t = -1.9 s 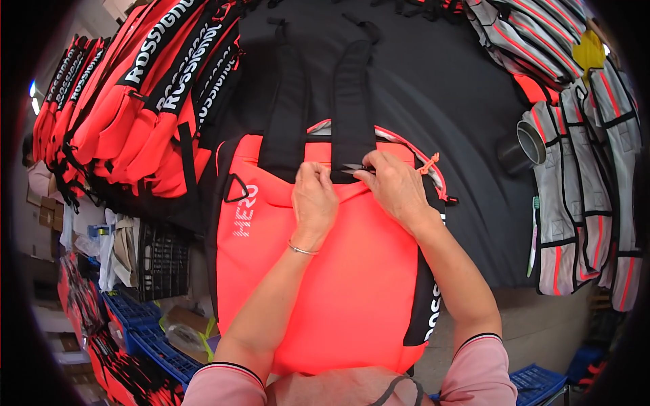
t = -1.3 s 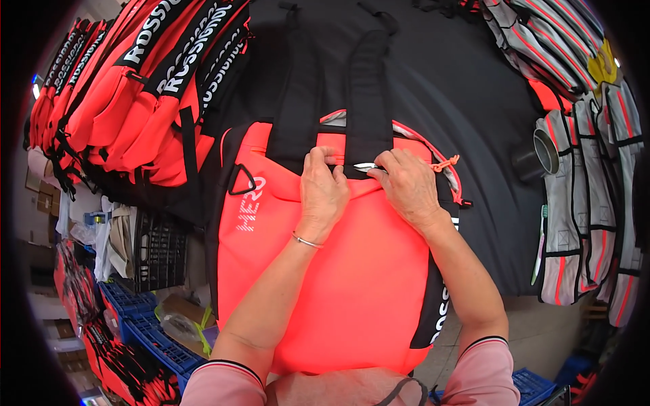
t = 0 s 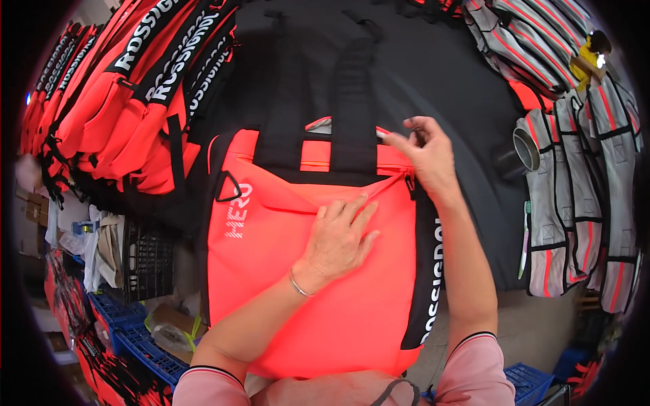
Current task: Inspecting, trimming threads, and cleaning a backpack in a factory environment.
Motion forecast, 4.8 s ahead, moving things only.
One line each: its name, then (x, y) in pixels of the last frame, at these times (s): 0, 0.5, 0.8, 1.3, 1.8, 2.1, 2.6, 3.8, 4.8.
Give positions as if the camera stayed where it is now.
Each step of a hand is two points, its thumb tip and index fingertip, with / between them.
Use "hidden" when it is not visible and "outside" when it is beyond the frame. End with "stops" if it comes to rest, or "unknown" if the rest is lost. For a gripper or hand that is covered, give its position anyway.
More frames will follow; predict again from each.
neon red and black HERO backpack: (320, 252) (320, 251) (319, 250) (317, 247) (332, 269) (348, 294) (352, 303) (318, 261) (316, 257)
black thread snips: (418, 137) (417, 133) (397, 123) (382, 93) (374, 187) (422, 213) (402, 301) (391, 310) (388, 307)
left hand: (373, 233)/(372, 205) (383, 214)/(376, 173) (381, 219)/(379, 183) (383, 209)/(378, 181) (271, 18)/(278, 27) (344, 231)/(357, 210) (360, 305)/(358, 287) (359, 308)/(363, 294) (358, 312)/(364, 298)
right hand: (391, 133)/(403, 127) (398, 143)/(406, 146) (377, 135)/(400, 138) (367, 98)/(374, 107) (355, 195)/(359, 196) (386, 232)/(395, 184) (372, 312)/(376, 296) (385, 316)/(394, 307) (381, 313)/(388, 303)

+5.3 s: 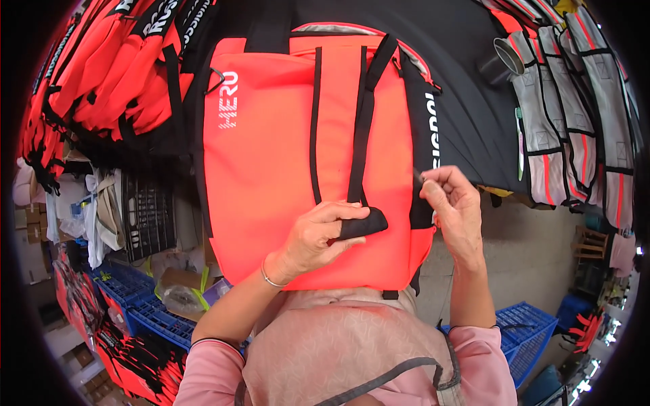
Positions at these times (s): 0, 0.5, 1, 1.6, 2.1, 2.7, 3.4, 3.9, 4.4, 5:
neon red and black HERO backpack: (315, 152) (314, 159) (315, 165) (310, 164) stops
black thread snips: (424, 180) (406, 234) (427, 264) (402, 257) (387, 256) (382, 252) (391, 244) (389, 246) (390, 242) (386, 242)
left hand: (358, 235)/(361, 225) (345, 255)/(332, 226) (358, 257)/(349, 219) (364, 270)/(357, 227) (360, 266)/(354, 236) (354, 260)/(351, 225) (357, 256)/(350, 225) (358, 256)/(351, 227) (356, 255)/(350, 224) (353, 252)/(348, 221)
right hand: (423, 184)/(423, 178) (413, 236)/(411, 229) (407, 265)/(409, 258) (394, 264)/(408, 245) (392, 267)/(400, 251) (387, 262)/(394, 244) (390, 251)/(401, 236) (387, 254)/(399, 239) (385, 250)/(395, 236) (385, 250)/(393, 234)

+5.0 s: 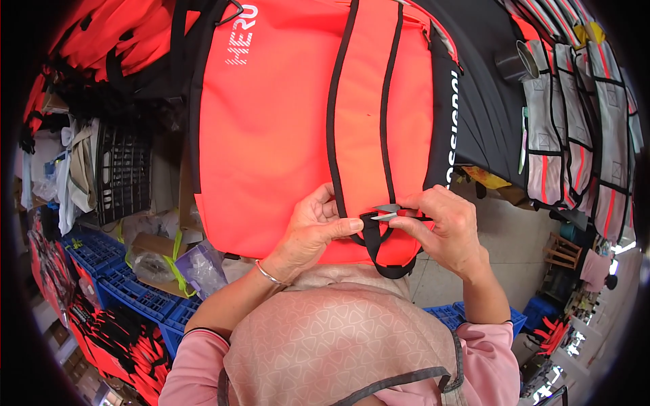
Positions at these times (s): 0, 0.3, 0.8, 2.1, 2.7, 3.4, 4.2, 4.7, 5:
black thread snips: (399, 212) (387, 212) (416, 209) (389, 210) (406, 200) (403, 220) (390, 217) (370, 229) (377, 227)
right hand: (397, 221)/(407, 205) (394, 219)/(403, 203) (397, 221)/(404, 187) (394, 220)/(407, 204) (399, 215)/(405, 194) (392, 223)/(395, 214) (393, 220)/(389, 205) (384, 216)/(378, 208) (398, 225)/(385, 215)

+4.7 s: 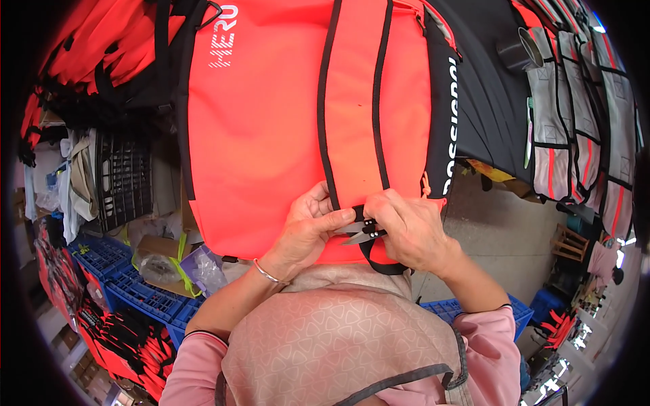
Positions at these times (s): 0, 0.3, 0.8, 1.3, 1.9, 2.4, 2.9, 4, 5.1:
black thread snips: (366, 231) (373, 229) (412, 209) (387, 211) (386, 208) (384, 208) (405, 230) (360, 232) (409, 207)
right hand: (380, 217)/(374, 209) (396, 226)/(381, 217) (405, 227)/(422, 198) (398, 220)/(411, 210) (399, 218)/(409, 202) (397, 215)/(406, 202) (403, 229)/(395, 200) (379, 223)/(370, 213) (391, 207)/(391, 200)

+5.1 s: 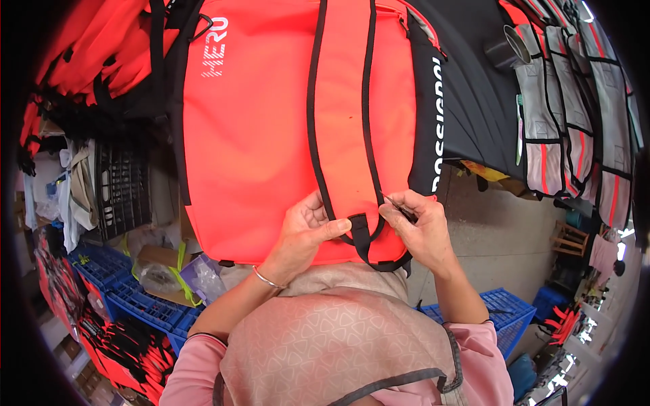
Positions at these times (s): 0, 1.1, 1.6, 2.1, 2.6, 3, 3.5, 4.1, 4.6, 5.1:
neon red and black HERO backpack: (303, 127) (300, 120) (300, 118) (300, 117) (301, 120) (303, 120) (303, 118) (307, 119) (312, 117) (313, 110)
black thread snips: (400, 209) (377, 214) (372, 211) (368, 211) (393, 204) (377, 208) (406, 202) (396, 201) (413, 188) (410, 110)
left hand: (349, 222)/(347, 188) (347, 210)/(360, 200) (347, 211)/(365, 199) (344, 212)/(364, 205) (342, 210)/(361, 204) (347, 210)/(362, 203) (353, 211)/(368, 204) (357, 215)/(371, 209) (354, 197)/(384, 182) (366, 165)/(371, 152)
right hand: (382, 210)/(382, 203) (390, 223)/(392, 202) (387, 221)/(384, 200) (385, 218)/(383, 203) (394, 213)/(401, 197) (386, 218)/(392, 201) (377, 213)/(391, 196) (371, 203)/(388, 188) (395, 194)/(394, 186) (385, 125)/(395, 121)

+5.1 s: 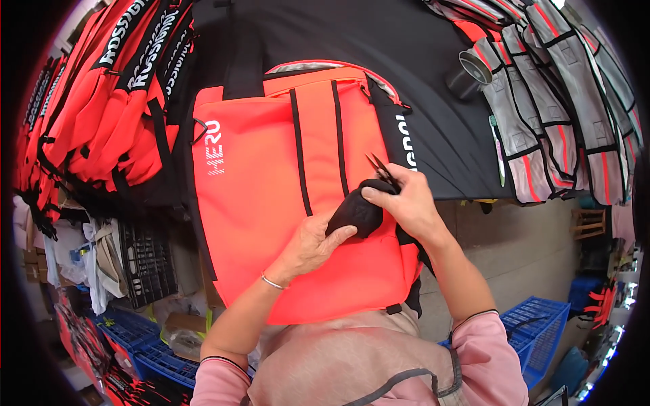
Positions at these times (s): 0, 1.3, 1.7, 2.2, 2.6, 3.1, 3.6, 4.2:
black thread snips: (384, 173) (347, 156) (373, 172) (296, 84) (302, 79) (302, 75) (285, 85) (259, 120)
left hand: (355, 229)/(359, 217) (293, 128)/(283, 97) (322, 164)/(336, 133) (294, 131)/(288, 96) (260, 139)/(252, 142) (248, 122)/(242, 121) (246, 121)/(244, 120) (241, 128)/(240, 125)
right hand: (364, 193)/(373, 186) (336, 167)/(354, 118) (371, 181)/(364, 150) (293, 81)/(299, 77) (293, 80)/(299, 84) (294, 80)/(297, 88) (282, 89)/(287, 92) (262, 124)/(270, 114)

